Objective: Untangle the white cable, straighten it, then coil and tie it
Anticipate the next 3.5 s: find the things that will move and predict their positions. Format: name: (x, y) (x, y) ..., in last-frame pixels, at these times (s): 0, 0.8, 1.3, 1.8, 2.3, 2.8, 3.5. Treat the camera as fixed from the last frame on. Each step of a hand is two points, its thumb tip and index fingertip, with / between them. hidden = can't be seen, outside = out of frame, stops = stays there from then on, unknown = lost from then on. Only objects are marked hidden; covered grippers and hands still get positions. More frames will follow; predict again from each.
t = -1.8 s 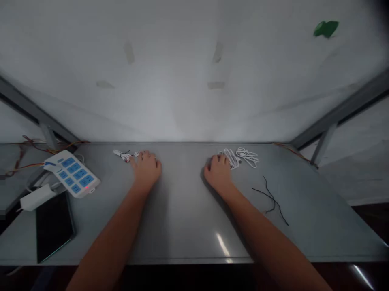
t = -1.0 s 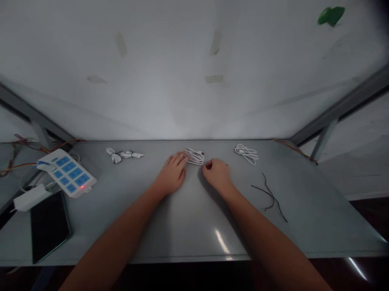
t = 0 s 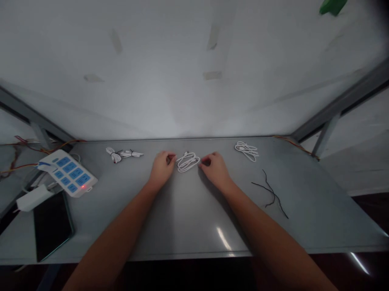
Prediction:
white cable: (188, 162) (191, 164) (193, 167) (189, 168) (186, 166) (183, 166) (184, 169)
left hand: (176, 157)/(175, 157) (190, 169)/(190, 166) (190, 163)/(189, 167) (190, 166)/(186, 162) (188, 164)/(185, 163) (186, 163)/(183, 161) (188, 164)/(185, 164)
right hand: (201, 163)/(201, 162) (191, 163)/(192, 159) (191, 160)/(193, 162) (189, 170)/(190, 166) (192, 168)/(195, 159) (191, 174)/(187, 169) (189, 175)/(190, 174)

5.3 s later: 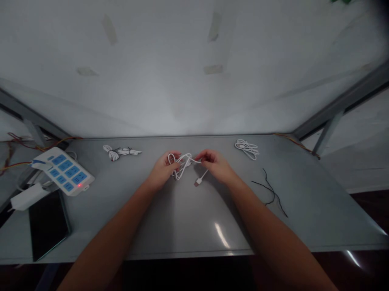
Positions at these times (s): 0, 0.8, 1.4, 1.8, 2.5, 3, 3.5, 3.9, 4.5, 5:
white cable: (182, 165) (180, 164) (181, 162) (181, 161) (184, 167) (172, 169) (163, 167) (162, 167) (181, 157) (174, 163)
left hand: (183, 162)/(180, 155) (182, 157)/(179, 156) (182, 156)/(178, 157) (182, 156)/(177, 157) (182, 157)/(178, 158) (171, 148)/(172, 153) (163, 146)/(164, 149) (161, 147)/(160, 147) (141, 139)/(143, 141) (164, 145)/(164, 153)

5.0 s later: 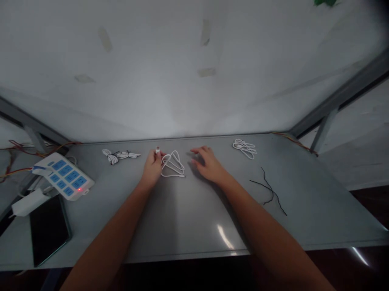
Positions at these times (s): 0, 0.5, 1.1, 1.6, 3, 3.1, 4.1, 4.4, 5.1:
white cable: (173, 164) (177, 167) (184, 153) (199, 163) (190, 163) (188, 163) (180, 166) (179, 166) (159, 166)
left hand: (162, 147)/(163, 155) (170, 152)/(170, 157) (139, 147)/(141, 151) (141, 144)/(142, 145) (166, 156)/(162, 157) (167, 155)/(162, 157) (170, 149)/(172, 157) (186, 162)/(180, 165) (158, 153)/(162, 154)
right hand: (195, 160)/(191, 152) (182, 183)/(184, 182) (256, 135)/(253, 132) unknown

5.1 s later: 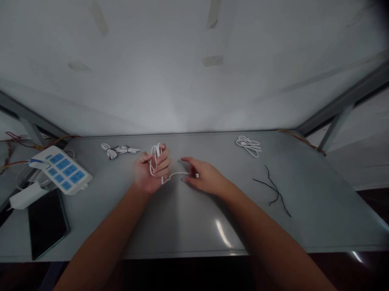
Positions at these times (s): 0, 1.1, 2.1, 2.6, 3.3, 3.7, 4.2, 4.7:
white cable: (159, 162) (173, 162) (178, 163) (186, 165) (186, 171) (186, 164) (186, 163) (189, 167)
left hand: (158, 149)/(162, 150) (183, 156)/(179, 158) (185, 157)/(182, 158) unknown
right hand: (186, 179)/(180, 164) (184, 165)/(180, 169) (183, 166)/(187, 164) (178, 178)/(182, 158) (192, 158)/(197, 158) (194, 155)/(200, 155) (191, 162)/(194, 156) (191, 160)/(193, 156)

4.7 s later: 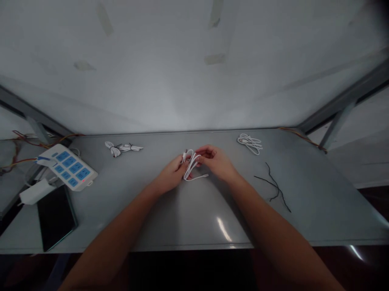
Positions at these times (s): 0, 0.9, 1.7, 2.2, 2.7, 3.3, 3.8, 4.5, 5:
left hand: (193, 162)/(195, 160) (190, 161)/(184, 161) (186, 156)/(187, 155) (192, 171)/(195, 157) (183, 165)/(188, 159) (188, 162)/(190, 162) (189, 160)/(191, 164) (195, 168)/(192, 158) (187, 159)/(190, 159)
right hand: (193, 157)/(195, 153) (206, 142)/(198, 152) (201, 159)/(197, 156) (192, 151)/(192, 155) (183, 185)/(187, 154) (197, 172)/(189, 163) (194, 166)/(194, 154) (192, 153)/(191, 160) (193, 153)/(195, 157)

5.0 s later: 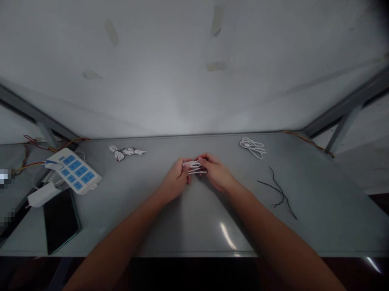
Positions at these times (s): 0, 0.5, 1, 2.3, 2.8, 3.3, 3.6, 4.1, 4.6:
white cable: (194, 167) (190, 163) (189, 161) (200, 169) (199, 174) (197, 175) (195, 175) (192, 172) (193, 169)
black twist tie: (281, 192) (276, 188) hidden (205, 172) (195, 177) (193, 167) (191, 166) (189, 172) (187, 175)
left hand: (189, 163)/(192, 163) (185, 157)/(185, 167) (183, 157)/(186, 165) (193, 164)/(198, 164) (194, 169)/(197, 169) (195, 172)/(193, 164) (192, 168)/(191, 163) (191, 168)/(189, 162) (188, 172)/(183, 166)
right hand: (195, 158)/(197, 161) (265, 180)/(269, 180) unknown

